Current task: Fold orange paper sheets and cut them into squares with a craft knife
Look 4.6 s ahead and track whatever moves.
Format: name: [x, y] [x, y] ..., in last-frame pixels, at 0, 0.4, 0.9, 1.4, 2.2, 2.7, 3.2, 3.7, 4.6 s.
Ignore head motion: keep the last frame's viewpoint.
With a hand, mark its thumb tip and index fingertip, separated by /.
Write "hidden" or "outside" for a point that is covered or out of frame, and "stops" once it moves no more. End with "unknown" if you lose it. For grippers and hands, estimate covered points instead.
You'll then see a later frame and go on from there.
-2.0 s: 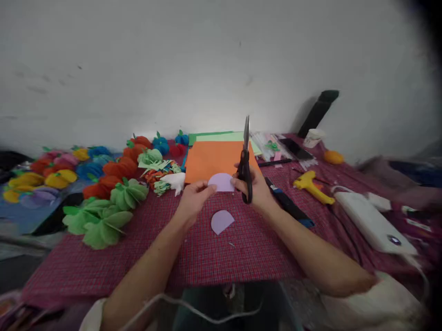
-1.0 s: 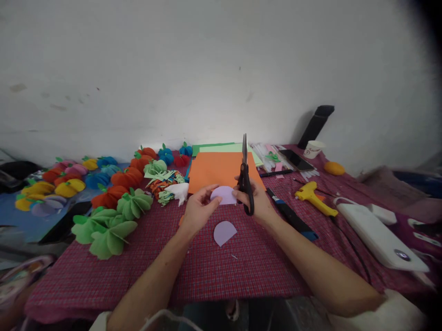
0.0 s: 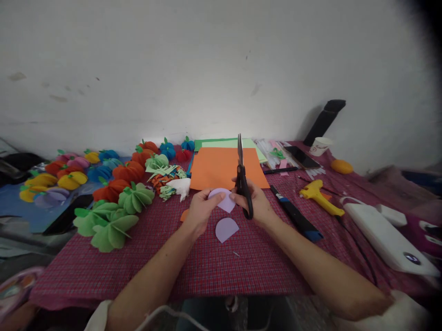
black-handled scissors: [242, 178] [234, 183] [223, 195] [221, 202] [221, 202] [222, 201] [227, 188] [242, 180] [220, 211]
rounded purple paper cutout: [224, 200] [219, 198] [201, 189] [197, 188] [197, 188] [197, 188] [201, 188] [217, 196] [226, 232]
left hand: [226, 194]/[225, 192] [225, 193]/[224, 193] [204, 181]/[201, 182] [199, 181]/[197, 181] [199, 181]/[197, 180] [199, 182]/[198, 180] [202, 181]/[199, 180] [223, 191]/[221, 189] [191, 218]/[185, 207]
right hand: [230, 197]/[233, 182] [225, 203]/[227, 189] [222, 214]/[219, 205] [225, 216]/[224, 218] [224, 215]/[226, 218] [225, 215]/[230, 220] [227, 202]/[224, 201] [231, 193]/[232, 184] [225, 220]/[220, 212]

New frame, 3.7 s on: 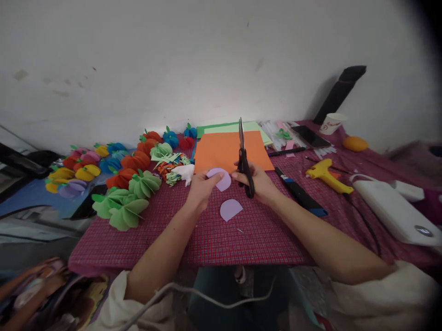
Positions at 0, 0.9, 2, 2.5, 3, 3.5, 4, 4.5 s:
black-handled scissors: [244, 161] [224, 193] [241, 164] [245, 159] [247, 158] [250, 157] [248, 158] [233, 170]
rounded purple paper cutout: [220, 179] [230, 212] stops
small orange paper cutout: [199, 200] [198, 199] [223, 181] [230, 172] [225, 175] [223, 177] [225, 178] [209, 174]
left hand: [225, 173]/[223, 172] [197, 201]/[191, 191] [229, 188]/[226, 181] [233, 169]/[229, 162] [233, 176]/[230, 172] [231, 175]/[229, 172] [234, 177]/[232, 174] [215, 168]/[214, 162]
right hand: [233, 174]/[234, 166] [229, 201]/[224, 194] [232, 182]/[235, 165] [234, 179]/[237, 162] [235, 174]/[239, 160] [239, 171]/[240, 160] [236, 174]/[238, 162] [233, 182]/[226, 178]

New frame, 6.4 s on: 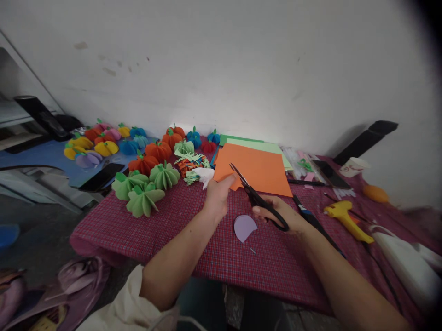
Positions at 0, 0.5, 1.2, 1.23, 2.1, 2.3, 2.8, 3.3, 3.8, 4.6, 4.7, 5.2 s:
black-handled scissors: [253, 196] [255, 197] [253, 197] [253, 197] [255, 196] [260, 193] [263, 187] [277, 180] [289, 176] [301, 177] [300, 177] [290, 178]
small orange paper cutout: [232, 181] [233, 182] [231, 182] [231, 182] [233, 182] [234, 179] [237, 181] [257, 194] [263, 191] [267, 187] [266, 187] [262, 194]
left hand: [239, 175]/[236, 168] [237, 174]/[234, 167] [236, 175]/[233, 168] [236, 175]/[233, 168] [239, 174]/[235, 168] [240, 174]/[235, 170] [245, 178]/[238, 172] [260, 190]/[256, 187] [258, 189]/[254, 180] [263, 193]/[258, 191] [264, 192]/[260, 191] [256, 186]/[255, 189]
right hand: [253, 210]/[255, 214] [255, 208]/[249, 204] [253, 211]/[251, 209] [253, 211]/[251, 210] [254, 208]/[249, 205] [262, 204]/[251, 199] [260, 200]/[253, 194] [266, 192]/[266, 180] [274, 187]/[276, 177] [278, 187]/[285, 174] [278, 186]/[285, 174] [273, 191]/[277, 177]

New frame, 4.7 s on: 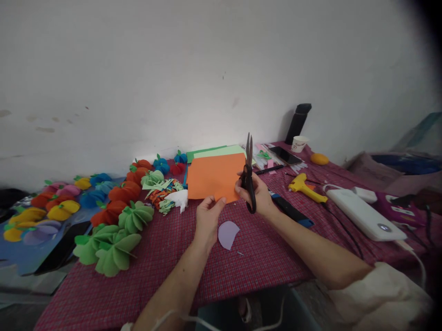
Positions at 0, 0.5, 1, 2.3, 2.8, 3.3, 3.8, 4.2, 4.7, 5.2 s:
black-handled scissors: [249, 175] [243, 177] [242, 177] [236, 176] [223, 192] [211, 209] [187, 210] [213, 205] [250, 231] [248, 230]
rounded purple paper cutout: [228, 234] [228, 234] [228, 234] [231, 231] [203, 227] [189, 233] [170, 240] stops
small orange paper cutout: [227, 193] [223, 202] [225, 202] [252, 196] [252, 219] [232, 234] [191, 238] [201, 240] stops
left hand: [226, 199]/[224, 198] [218, 195]/[220, 198] [225, 198]/[226, 199] [237, 235]/[227, 226] [209, 235]/[210, 227] [184, 236]/[194, 230] [167, 236]/[179, 229] [186, 232]/[192, 225] [228, 213]/[228, 211] [216, 213]/[217, 209]
right hand: [235, 189]/[238, 175] [233, 194]/[234, 180] [233, 193]/[234, 180] [236, 187]/[237, 175] [227, 206]/[224, 195] [220, 218]/[214, 208] [190, 220]/[188, 210] [221, 218]/[218, 204] [260, 236]/[257, 226] [285, 210]/[283, 197]

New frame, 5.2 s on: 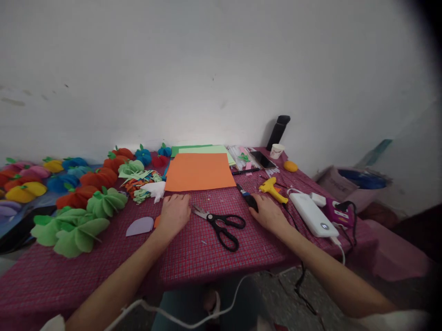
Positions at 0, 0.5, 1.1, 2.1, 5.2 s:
large orange paper sheets: [200, 171] [200, 171] [200, 169] [191, 217] [215, 222]
left hand: [188, 205]/[190, 201] [169, 212]/[172, 212] [182, 220]/[182, 218] [164, 206]/[175, 202] unknown
right hand: [252, 207]/[252, 196] [249, 197]/[250, 193] [193, 186]/[192, 188] [235, 225]/[219, 228] [231, 197]/[228, 198]

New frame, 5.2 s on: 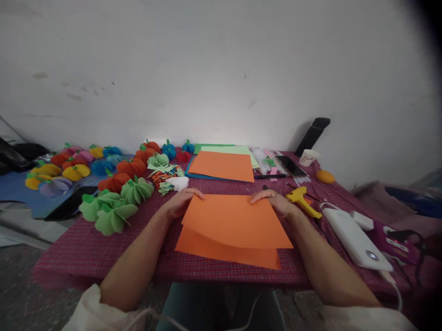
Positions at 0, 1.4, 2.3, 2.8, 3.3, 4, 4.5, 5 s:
large orange paper sheets: [233, 225] [222, 241] [222, 238] [223, 237] [222, 240] [222, 243] [220, 245] [232, 230]
right hand: [256, 202]/[253, 202] [243, 212]/[242, 221] [245, 198]/[237, 195] unknown

